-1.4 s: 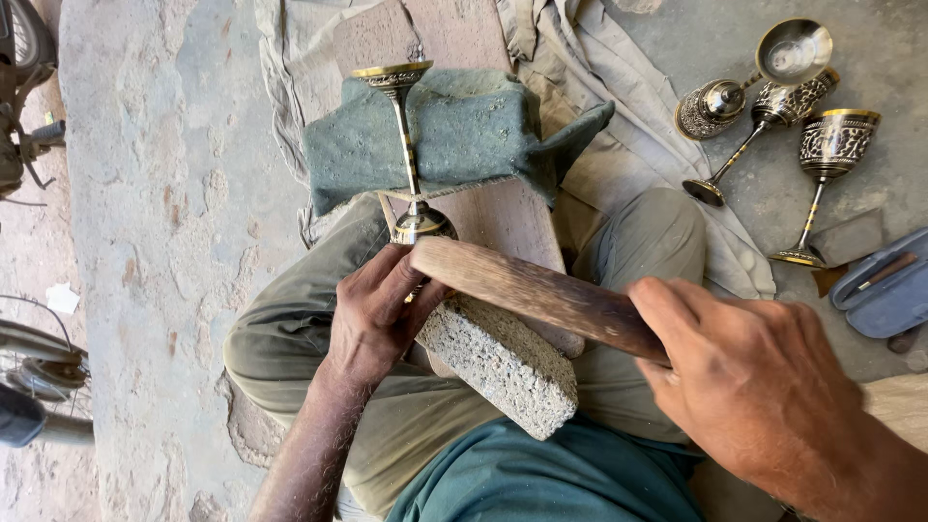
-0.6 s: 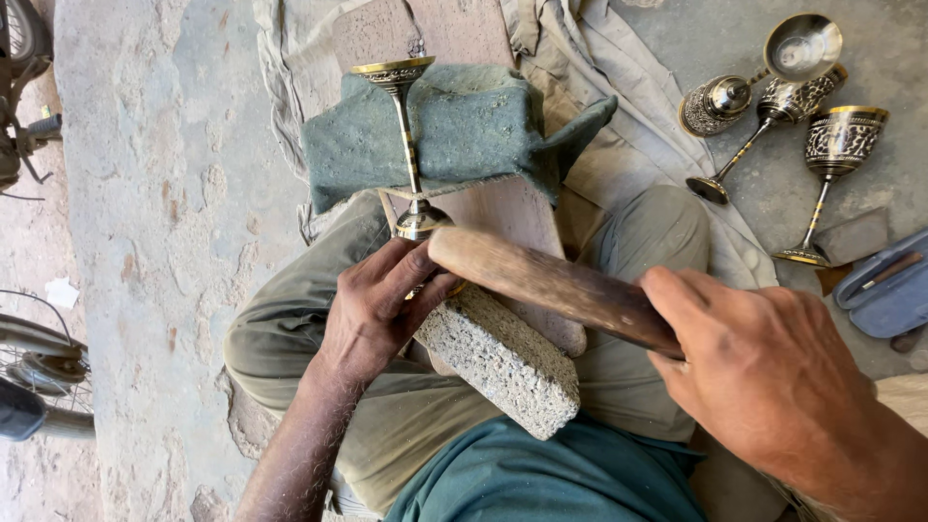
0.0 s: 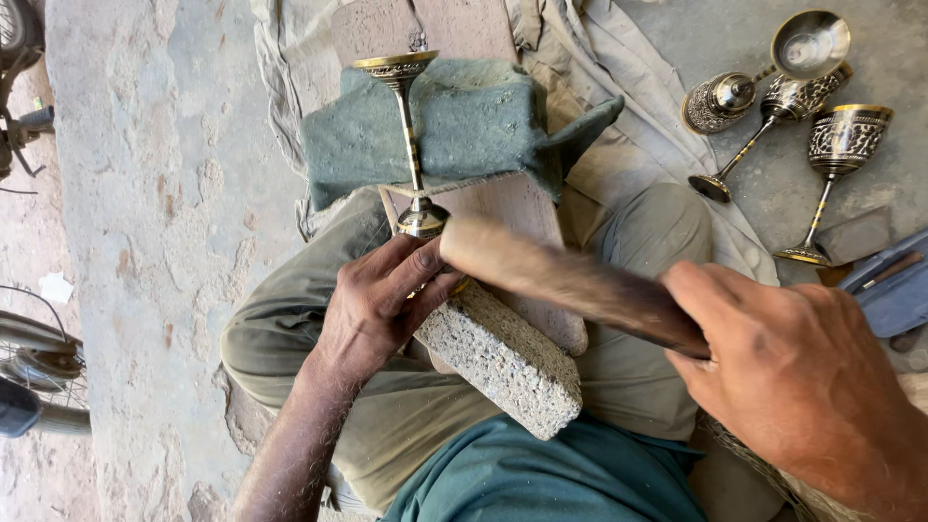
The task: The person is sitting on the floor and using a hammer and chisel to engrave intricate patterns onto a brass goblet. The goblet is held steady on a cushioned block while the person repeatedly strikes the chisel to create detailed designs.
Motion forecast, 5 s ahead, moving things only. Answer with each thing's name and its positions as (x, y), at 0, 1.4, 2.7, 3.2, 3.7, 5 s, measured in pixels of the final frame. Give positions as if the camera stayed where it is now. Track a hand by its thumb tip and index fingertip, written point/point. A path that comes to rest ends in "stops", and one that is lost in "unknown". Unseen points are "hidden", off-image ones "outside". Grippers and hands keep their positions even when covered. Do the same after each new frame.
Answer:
wooden mallet stick: (580, 287) (678, 290) (691, 316) (710, 265) (557, 248) (627, 146)
small metal chisel: (435, 268) (481, 242) (453, 238) (410, 247) hidden (396, 219)
left hand: (453, 285)/(453, 242) (481, 274)/(493, 224) (454, 270)/(450, 224) (440, 262)/(412, 239) (434, 265)/(411, 234) (427, 241)/(398, 232)
right hand: (666, 360)/(677, 307) (616, 364)/(644, 326) (645, 347)/(659, 315) (623, 369)/(627, 323) (709, 289)/(686, 216) (699, 228)/(727, 154)

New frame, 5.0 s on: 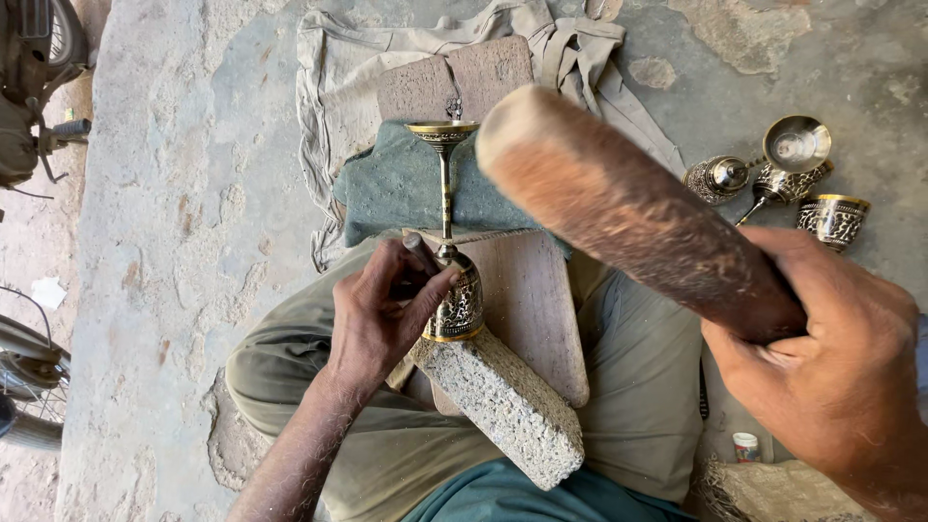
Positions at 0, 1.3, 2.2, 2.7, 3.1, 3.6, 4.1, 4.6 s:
wooden mallet stick: (645, 220) (598, 247) (606, 256) (610, 201) (614, 238) (681, 379) (664, 378) (657, 313)
small metal chisel: (423, 257) (456, 258) (460, 260) (461, 261) (456, 256) (403, 299) hidden hidden
left hand: (450, 280)/(423, 269) (466, 288)/(457, 246) (466, 289)/(461, 252) (466, 293)/(460, 267) (467, 288)/(456, 254) (414, 303)/(415, 285) (488, 301)/(437, 261) (479, 285)/(440, 247)
right hand: (704, 299)/(732, 239) (710, 319)/(697, 245) (720, 320)/(698, 250) (688, 296)/(696, 211) (749, 308)/(733, 246) (656, 420)/(661, 392) (641, 404)/(645, 382) (640, 361)/(645, 340)

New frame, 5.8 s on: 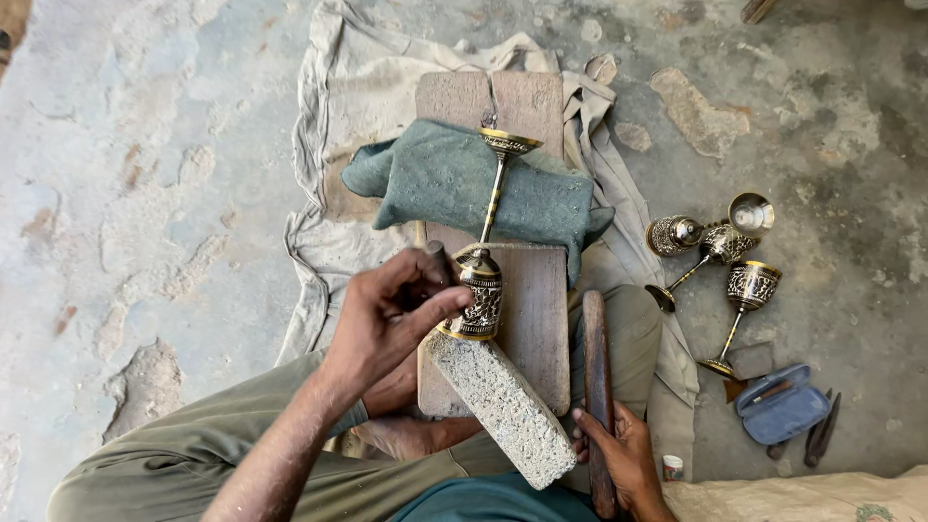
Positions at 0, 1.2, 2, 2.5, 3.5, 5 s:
wooden mallet stick: (597, 399) (724, 341) (735, 349) (697, 401) (660, 391) (641, 394)
small metal chisel: (441, 264) (504, 299) (513, 303) (531, 312) (529, 313) (530, 325)
left hand: (464, 298)/(453, 287) (490, 326)/(519, 284) (502, 326)/(524, 291) (505, 329)/(546, 300) (511, 332)/(548, 303) (511, 335)/(560, 314)
right hand: (577, 415)/(580, 411) (653, 386)/(684, 343) (658, 412)/(687, 371) (614, 415)/(642, 394) (618, 435)/(640, 405) (631, 427)/(658, 402)

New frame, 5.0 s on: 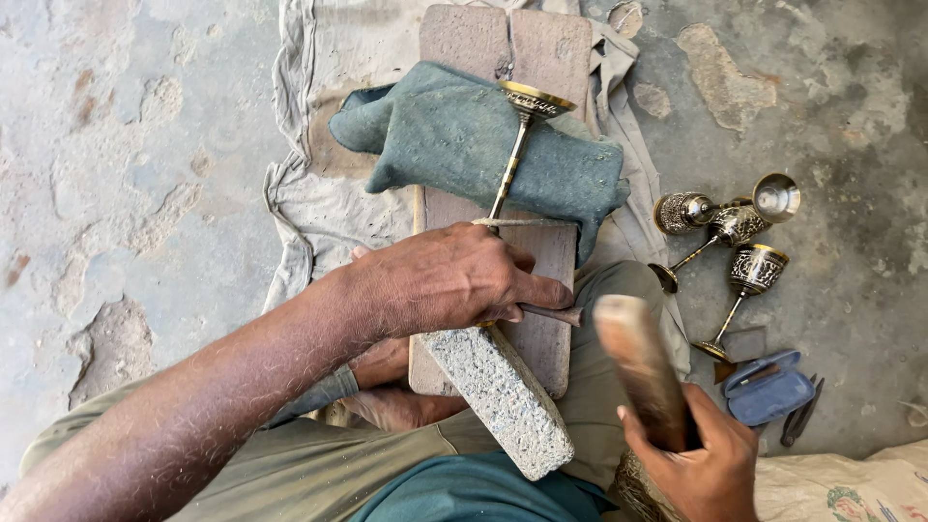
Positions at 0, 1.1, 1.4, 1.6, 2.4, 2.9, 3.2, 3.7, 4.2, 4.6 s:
wooden mallet stick: (645, 380) (740, 342) (736, 276) (640, 280) (624, 300) (678, 299) (621, 312) (646, 306) (692, 306) (679, 362)
small metal chisel: (545, 310) (490, 248) (506, 251) (518, 259) (523, 263) (525, 272) (525, 277) (528, 281) (532, 280) (516, 251)
left hand: (523, 320)/(579, 300) (492, 283)/(484, 256) (506, 283)/(502, 250) (512, 289)/(526, 248) (510, 296)/(529, 254) (513, 303)/(533, 261) (514, 302)/(539, 264) (517, 304)/(540, 266) (516, 301)/(542, 268) (517, 283)/(526, 243)
right hand: (632, 413)/(662, 389) (585, 344)/(608, 318) (657, 353)/(682, 325) (683, 343)/(700, 287) (664, 350)/(680, 302) (657, 346)/(683, 319) (655, 360)/(668, 317) (646, 350)/(674, 313) (650, 350)/(670, 326) (559, 348)/(589, 317)

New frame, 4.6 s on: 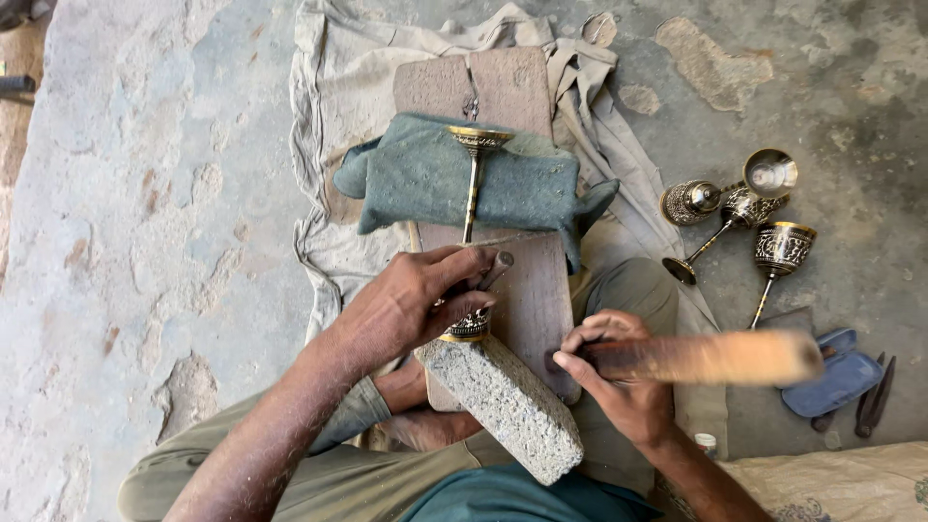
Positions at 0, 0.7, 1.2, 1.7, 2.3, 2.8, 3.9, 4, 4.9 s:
wooden mallet stick: (689, 358) (626, 312) (632, 317) (701, 317) (644, 341) (618, 347) (724, 397) (746, 438) (727, 272)
small metal chisel: (489, 271) (509, 275) (514, 280) (517, 285) (516, 296) (517, 297) (523, 288) (507, 283) (489, 281)
left hand: (492, 301)/(498, 261) (497, 304)/(516, 262) (500, 306)/(527, 263) (502, 311)/(532, 274) (502, 313)/(535, 282) (503, 314)/(540, 285) (507, 311)/(538, 277) (491, 308)/(514, 272) (485, 306)/(494, 271)
right hand: (565, 357)/(589, 322) (631, 362)/(665, 341) (636, 366)/(663, 338) (637, 365)/(663, 354) (621, 380)/(646, 365) (617, 400)/(644, 384) (612, 384)/(634, 385) (610, 389)/(648, 378) (645, 339)/(682, 297)

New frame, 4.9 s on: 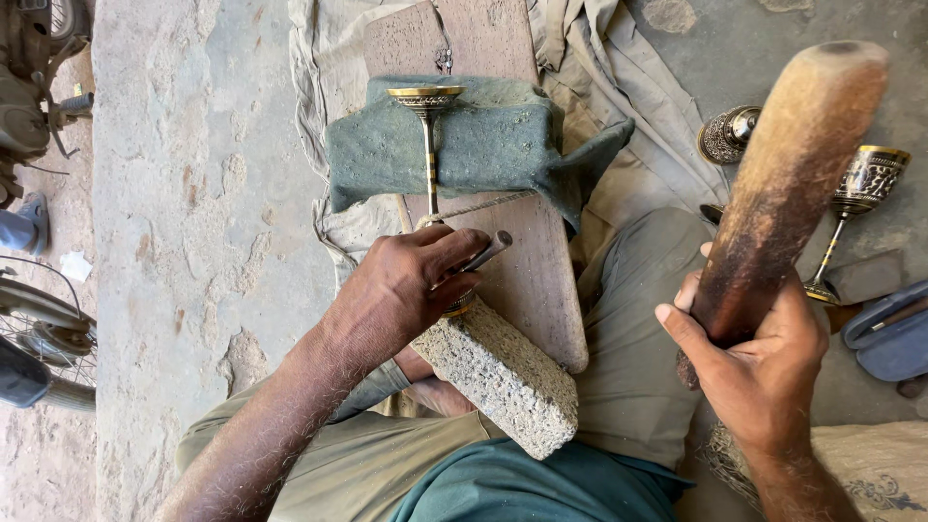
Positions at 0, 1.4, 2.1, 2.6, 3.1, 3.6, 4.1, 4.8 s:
wooden mallet stick: (768, 218) (616, 288) (613, 275) (609, 277) (828, 314) (685, 257) (698, 255) (737, 305)
small metal chisel: (478, 257) (470, 260) (473, 256) (467, 262) (340, 304) (376, 328) (409, 294) (457, 235)
left hand: (477, 284)/(483, 245) (474, 281)/(482, 237) (474, 284)/(482, 239) (474, 280)/(475, 249) (381, 307)/(356, 294) (377, 340)/(370, 337) (405, 307)/(395, 295) (468, 268)/(464, 237)
right hand: (666, 306)/(711, 254) (673, 333)/(684, 264) (673, 326)/(674, 259) (672, 322)/(674, 246) (722, 321)/(791, 280) (658, 310)/(678, 279) (613, 283)/(630, 257) (696, 344)/(721, 295)

